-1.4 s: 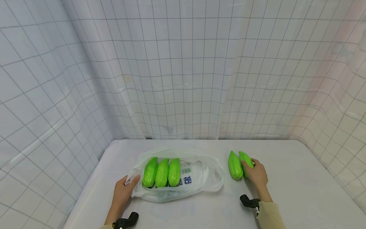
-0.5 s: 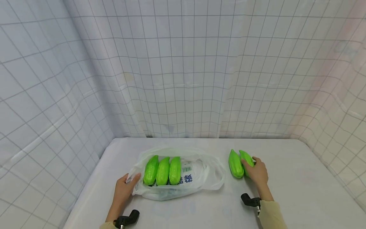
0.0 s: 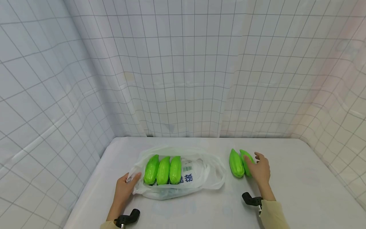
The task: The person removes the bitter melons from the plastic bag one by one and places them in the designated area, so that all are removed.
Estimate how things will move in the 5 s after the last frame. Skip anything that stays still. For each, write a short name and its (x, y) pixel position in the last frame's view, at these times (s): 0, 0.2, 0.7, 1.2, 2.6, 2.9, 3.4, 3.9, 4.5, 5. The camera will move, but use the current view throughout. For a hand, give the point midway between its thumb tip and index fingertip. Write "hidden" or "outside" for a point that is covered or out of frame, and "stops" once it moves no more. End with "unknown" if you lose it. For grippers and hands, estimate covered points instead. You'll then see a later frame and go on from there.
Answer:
right hand: (245, 154) (244, 152) (239, 149) (230, 147) (205, 152) (201, 154) (194, 155) (184, 160) (177, 163) (174, 165)

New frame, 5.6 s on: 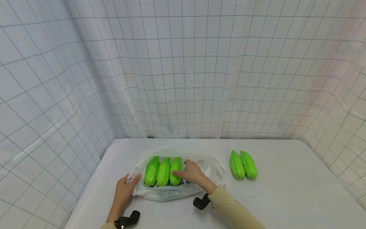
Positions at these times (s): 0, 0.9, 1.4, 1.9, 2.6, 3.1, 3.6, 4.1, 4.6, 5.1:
green bitter melon: (176, 171) (176, 171) (175, 171) (175, 171) (176, 171) (177, 172) (178, 172) (180, 172) (184, 169) (192, 163)
right hand: (173, 167) (172, 168) (171, 169) (171, 169) (171, 170) (172, 172) (173, 173) (175, 171) (180, 169) (188, 163)

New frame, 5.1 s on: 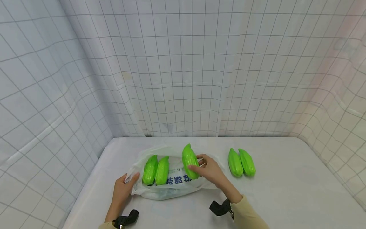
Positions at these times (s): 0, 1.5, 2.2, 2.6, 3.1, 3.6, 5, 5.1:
green bitter melon: (190, 162) (216, 148) (229, 145) (237, 145) (245, 146) (252, 148) (259, 159) (259, 159)
right hand: (186, 162) (212, 148) (226, 144) (233, 144) (241, 145) (248, 146) (255, 157) (255, 158)

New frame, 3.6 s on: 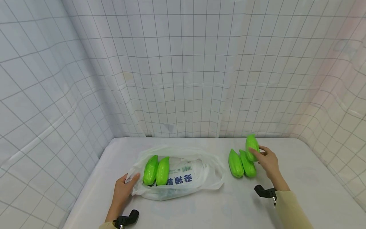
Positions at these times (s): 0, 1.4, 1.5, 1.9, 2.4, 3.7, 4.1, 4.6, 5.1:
green bitter melon: (252, 148) (259, 159) stops
right hand: (248, 147) (256, 158) (256, 158) (255, 159) (255, 160) (257, 154) (257, 149) (246, 145) (235, 144)

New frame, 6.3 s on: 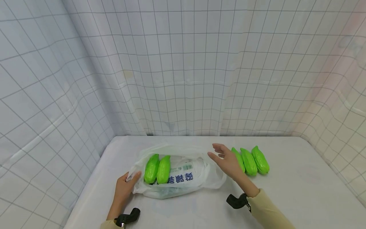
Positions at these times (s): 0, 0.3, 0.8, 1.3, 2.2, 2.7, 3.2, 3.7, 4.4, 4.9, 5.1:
right hand: (205, 149) (196, 150) (184, 155) (174, 160) (163, 167) stops

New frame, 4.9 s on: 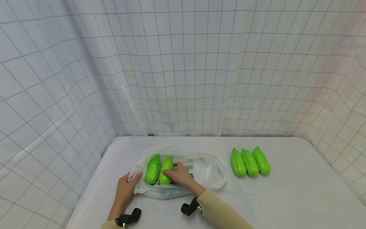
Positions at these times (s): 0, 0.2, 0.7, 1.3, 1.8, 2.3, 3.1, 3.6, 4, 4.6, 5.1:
green bitter melon: (166, 170) (167, 170) (168, 170) (169, 170) (171, 168) (174, 166) (184, 160) (188, 159) (193, 158) (200, 155) (206, 154)
right hand: (162, 168) (163, 168) (164, 167) (165, 166) (167, 165) (170, 163) (179, 157) (184, 155) (189, 154) (196, 152) (202, 151)

